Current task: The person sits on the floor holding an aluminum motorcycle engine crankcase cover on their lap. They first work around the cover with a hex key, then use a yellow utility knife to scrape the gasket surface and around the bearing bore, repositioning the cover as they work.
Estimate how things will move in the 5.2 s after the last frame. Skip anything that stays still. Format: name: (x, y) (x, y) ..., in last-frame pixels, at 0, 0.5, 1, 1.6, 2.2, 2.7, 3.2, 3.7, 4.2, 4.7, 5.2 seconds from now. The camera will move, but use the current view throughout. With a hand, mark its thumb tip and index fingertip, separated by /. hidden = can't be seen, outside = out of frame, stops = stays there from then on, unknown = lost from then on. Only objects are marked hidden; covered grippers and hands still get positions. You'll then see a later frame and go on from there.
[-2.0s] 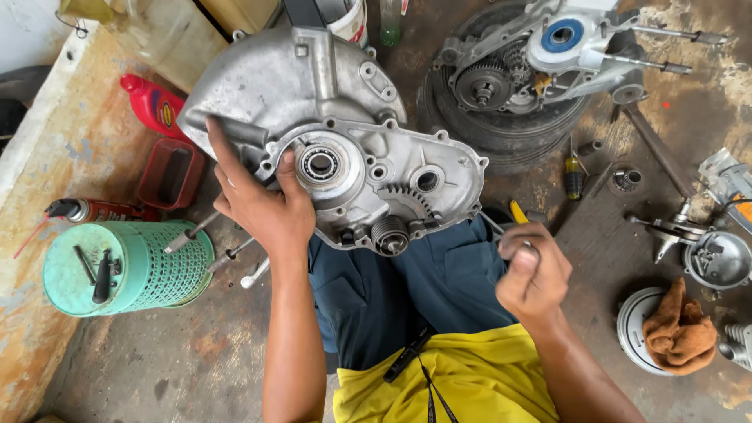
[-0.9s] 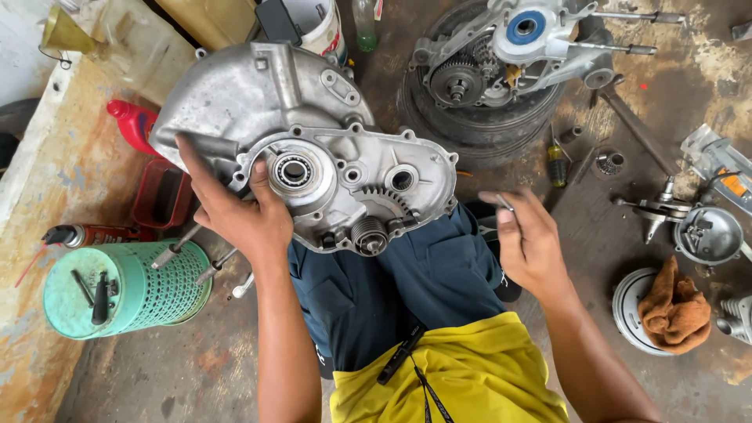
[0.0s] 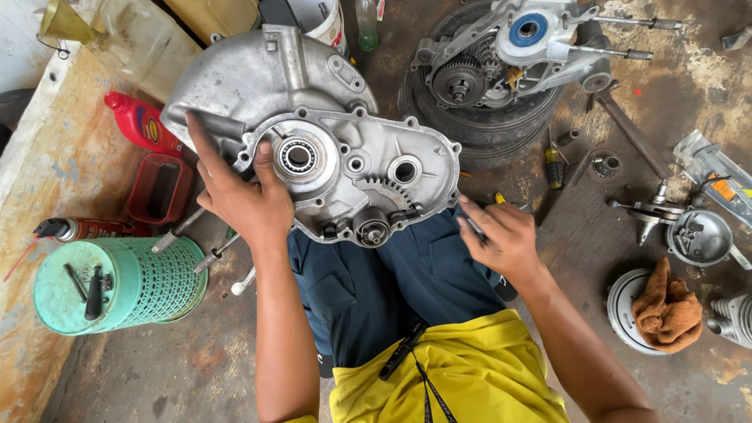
right hand: (463, 214)/(460, 201) (456, 212)/(458, 206) (461, 217)/(458, 204) (458, 222)/(460, 211) (463, 229)/(460, 217) (454, 229)/(440, 214) (454, 230)/(444, 218) (455, 229)/(447, 220) (455, 227)/(446, 218) (457, 223)/(445, 214) (473, 213)/(467, 195)

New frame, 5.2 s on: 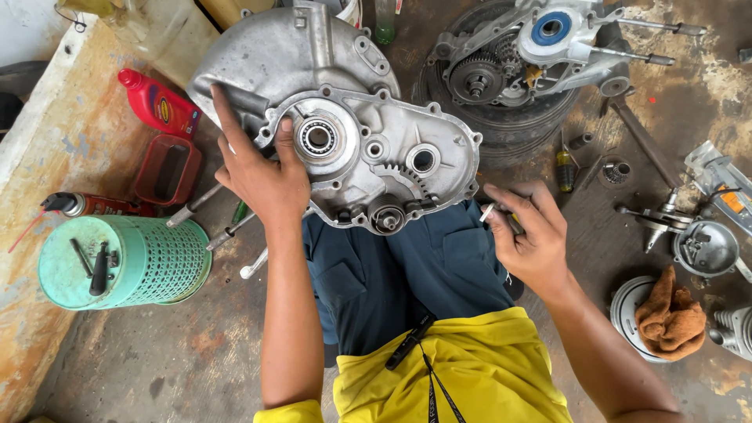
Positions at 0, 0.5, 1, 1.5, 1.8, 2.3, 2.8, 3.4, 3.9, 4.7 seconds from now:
L-shaped metal hex key: (498, 211) (530, 200) (431, 256) (388, 248) (394, 252) (407, 261) (408, 260) (405, 264) (404, 264) (393, 285)
left hand: (293, 117)/(215, 92) (295, 121)/(212, 96) (290, 116)/(217, 94) (302, 116)/(223, 97) (300, 118)/(223, 98) (304, 121)/(227, 101) stops
right hand: (491, 204)/(486, 185) (515, 210)/(511, 204) (433, 271)/(435, 257) (385, 253)/(379, 244) (387, 253)/(381, 244) (404, 257)/(401, 253) (405, 256)/(399, 249) (400, 261)/(395, 254) (400, 262)/(394, 253) (389, 278)/(386, 275)

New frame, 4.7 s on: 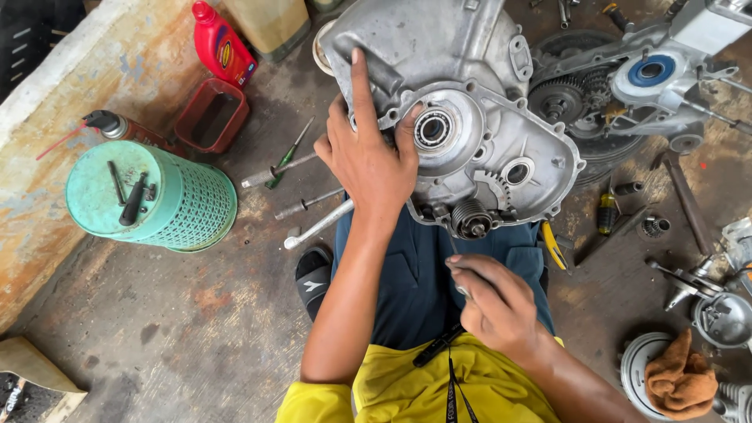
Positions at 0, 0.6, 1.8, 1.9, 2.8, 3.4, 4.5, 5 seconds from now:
L-shaped metal hex key: (463, 286) (483, 272) (532, 282) (535, 281) (507, 256) (491, 254) stops
right hand: (459, 277)/(458, 274) (484, 265)/(478, 259) (548, 290)/(544, 275) (556, 287)/(549, 273) (482, 249)/(489, 241) (472, 246)/(474, 236) (479, 246)/(478, 239) (476, 251)/(472, 242)

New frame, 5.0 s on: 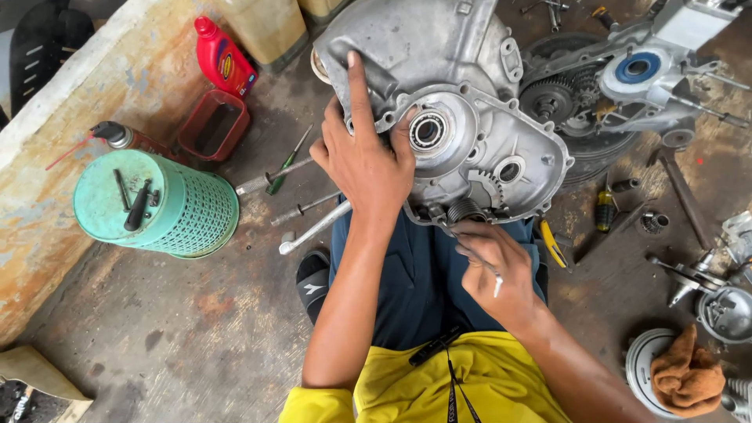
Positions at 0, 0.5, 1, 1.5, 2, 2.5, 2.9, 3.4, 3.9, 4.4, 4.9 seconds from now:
L-shaped metal hex key: (477, 257) (476, 257) (482, 259) (486, 257) (484, 255) (484, 243) (539, 230) (541, 237) (507, 252) (497, 244) (498, 251)
left hand: (411, 107)/(353, 66) (412, 107)/(356, 64) (410, 106)/(354, 62) (413, 107)/(356, 64) (416, 109)/(358, 66) (414, 107)/(360, 66) (414, 104)/(358, 61) (413, 110)/(362, 60) (415, 112)/(367, 61) (414, 116)/(376, 64) (413, 113)/(378, 64)
right hand: (466, 251)/(462, 241) (466, 248)/(461, 242) (473, 253)/(464, 244) (473, 249)/(471, 243) (478, 251)/(471, 242) (480, 245)/(468, 232) (523, 231)/(531, 223) (507, 242)/(548, 232) (475, 242)/(482, 234) (473, 233)/(470, 232) (479, 238)/(471, 238)

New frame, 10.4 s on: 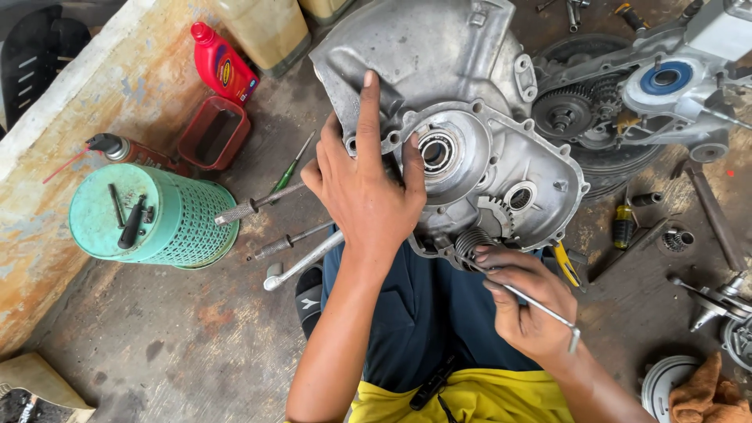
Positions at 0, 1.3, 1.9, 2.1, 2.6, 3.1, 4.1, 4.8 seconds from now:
L-shaped metal hex key: (531, 301) (474, 302) (500, 296) (494, 299) (498, 298) (500, 295) (488, 293) (491, 295)
right hand: (485, 282)/(496, 274) (456, 279)/(448, 271) (470, 280)/(471, 279) (465, 282)/(466, 279) (468, 279)/(470, 278) (473, 277)/(473, 276) (466, 279)/(462, 275) (469, 279)/(465, 277)

